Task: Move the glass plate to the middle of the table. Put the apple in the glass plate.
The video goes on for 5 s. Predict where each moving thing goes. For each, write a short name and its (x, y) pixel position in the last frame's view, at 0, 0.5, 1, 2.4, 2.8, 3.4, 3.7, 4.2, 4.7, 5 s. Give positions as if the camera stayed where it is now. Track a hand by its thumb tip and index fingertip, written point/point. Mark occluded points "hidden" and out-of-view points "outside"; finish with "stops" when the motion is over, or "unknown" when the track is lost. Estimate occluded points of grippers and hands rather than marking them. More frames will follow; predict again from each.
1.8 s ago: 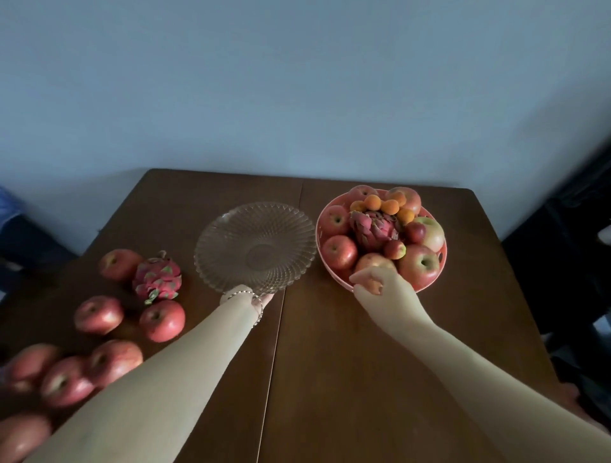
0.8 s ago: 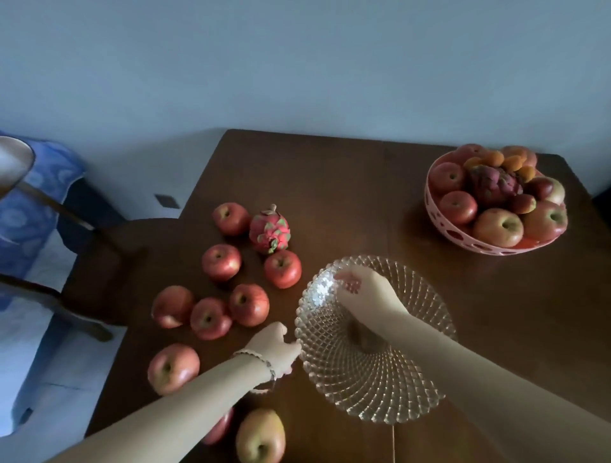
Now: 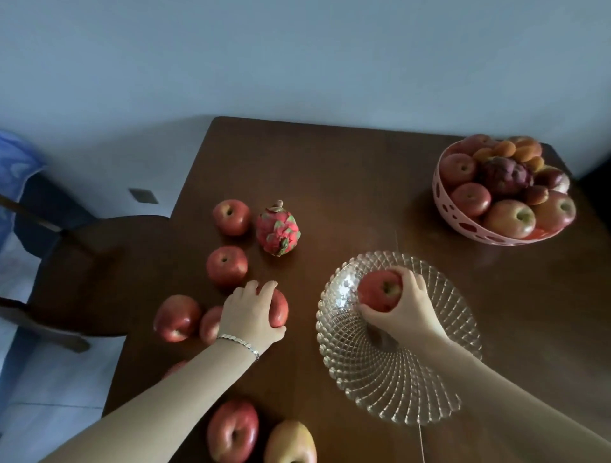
red apple: (380, 290) (394, 326) (417, 285) (400, 277) (405, 278) stops
red apple: (268, 307) (350, 311) (408, 330) (398, 322) (399, 322) (399, 322) (401, 323) (400, 321) stops
red apple: (216, 326) (216, 326) (216, 326) (216, 326) (216, 326) (310, 316) (366, 305) (368, 292) (368, 286) (368, 285)
left hand: (287, 325)/(275, 278) (371, 339)/(348, 269) (417, 327)/(382, 269) (402, 312)/(383, 311) (362, 312)/(349, 296) (318, 342)/(313, 284) (355, 325)/(370, 278) (380, 305)/(368, 275) (388, 294)/(361, 263) (387, 296)/(356, 259)
right hand: (357, 309)/(383, 266) (375, 349)/(405, 294) (410, 281)/(418, 270) (413, 283)/(413, 264) (405, 333)/(400, 314) (399, 335)/(402, 303) (401, 338)/(404, 303) (397, 333)/(400, 290) (396, 334)/(408, 285) (393, 332)/(408, 283)

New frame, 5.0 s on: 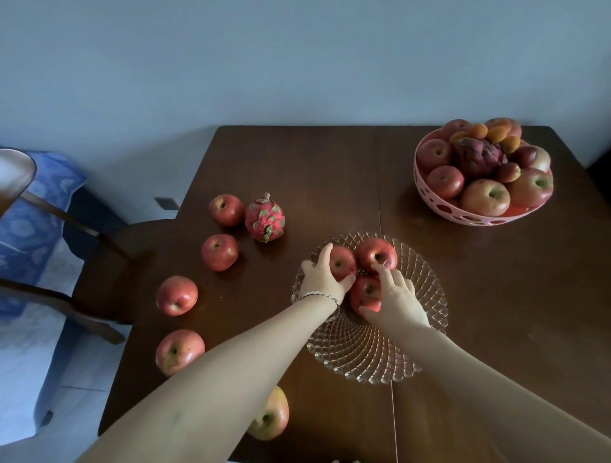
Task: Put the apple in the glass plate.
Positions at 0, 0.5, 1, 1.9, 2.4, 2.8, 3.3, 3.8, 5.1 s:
red apple: (339, 263) (327, 293) (327, 293) (327, 293) (327, 293) (329, 297) (334, 278) (338, 265) (335, 266)
red apple: (220, 252) (220, 252) (216, 254) (373, 333) (360, 338) stops
red apple: (177, 296) (177, 296) (178, 293) (300, 303) (335, 337) (395, 314) (403, 296) (338, 293) (321, 299)
left hand: (354, 273)/(329, 241) (298, 286)/(291, 264) (199, 302)/(182, 269) (321, 316)/(294, 289) (356, 352)/(334, 324) (326, 309)/(329, 287) (334, 290)/(344, 242) (341, 266)/(338, 248) (333, 317)/(321, 277)
right hand: (360, 306)/(375, 261) (338, 289)/(351, 251) (226, 268)/(204, 231) (344, 357)/(367, 310) (340, 374)/(363, 296) (375, 324)/(392, 290) (394, 300)/(393, 286) (324, 291)/(342, 277) (347, 296)/(330, 267)

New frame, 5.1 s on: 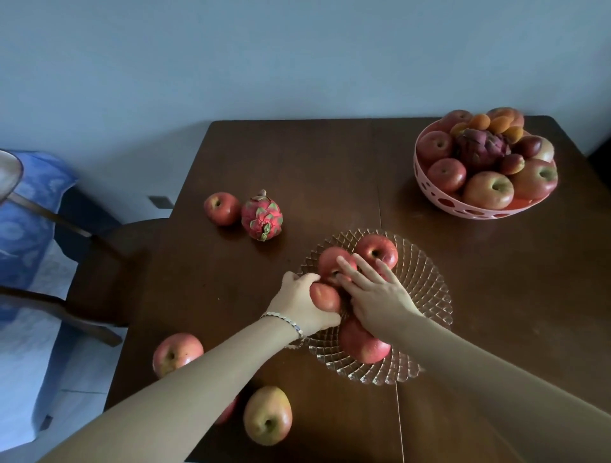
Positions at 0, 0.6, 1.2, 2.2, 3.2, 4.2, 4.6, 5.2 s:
dark red apple: (222, 408) hidden hidden (290, 333) (430, 274) (411, 279) (424, 279) (424, 279)
yellow apple: (267, 415) (267, 415) (267, 415) (407, 311) (410, 328) stops
red-yellow apple: (178, 355) (178, 355) (178, 355) (178, 355) (178, 355) (178, 355) (178, 355) (150, 271)
left hand: (335, 318)/(321, 276) (331, 322)/(338, 285) (319, 316)/(322, 273) (316, 344)/(292, 309) (403, 303)/(394, 282) (393, 328)/(389, 296) (210, 331)/(184, 301) (181, 274)/(163, 252)
right hand: (350, 295)/(331, 266) (353, 292)/(340, 261) (355, 290)/(339, 264) (395, 344)/(404, 296) (412, 300)/(427, 253) (407, 293)/(418, 265) (270, 282)/(270, 266) (214, 235)/(200, 193)

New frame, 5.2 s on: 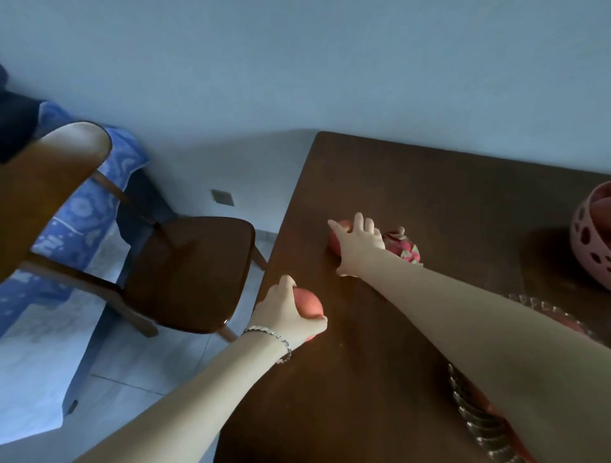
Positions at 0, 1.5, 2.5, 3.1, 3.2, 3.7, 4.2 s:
red-yellow apple: (301, 310) (347, 273) (602, 413) (592, 422) (594, 423) (594, 420) (602, 429)
red apple: (344, 238) (375, 228) (585, 340) (565, 348) (564, 348) (573, 348) (580, 352)
left hand: (326, 316)/(299, 282) (367, 284)/(346, 249) (604, 438)/(548, 359) (599, 445)/(538, 366) (599, 448)/(541, 369) (604, 433)/(530, 359) (592, 387)/(518, 331)
right hand: (342, 266)/(330, 216) (363, 245)/(377, 206) (576, 355)/(555, 313) (559, 371)/(559, 345) (560, 370)/(562, 345) (569, 361)/(561, 319) (572, 349)/(562, 300)

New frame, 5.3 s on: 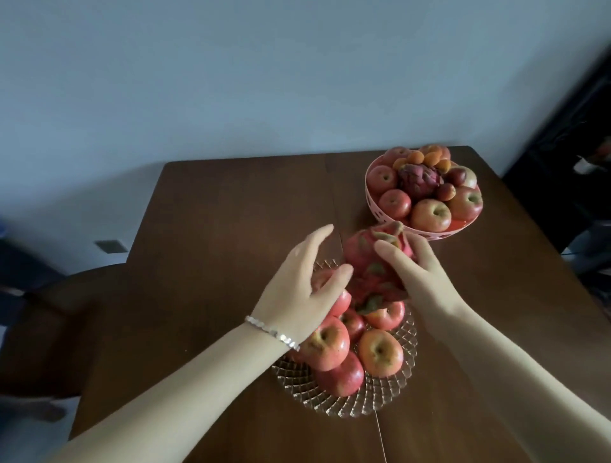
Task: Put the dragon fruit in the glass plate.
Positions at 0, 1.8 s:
glass plate: (344, 341) (314, 244)
dragon fruit: (378, 265) (341, 239)
red apple: (340, 373) (310, 272)
red apple: (297, 348) (271, 238)
yellow apple: (380, 353) (345, 246)
red-yellow apple: (324, 344) (292, 232)
red apple: (329, 291) (297, 200)
left hand: (352, 270)/(339, 224) (265, 187)/(268, 223)
right hand: (375, 244)/(380, 234) (347, 188)/(349, 213)

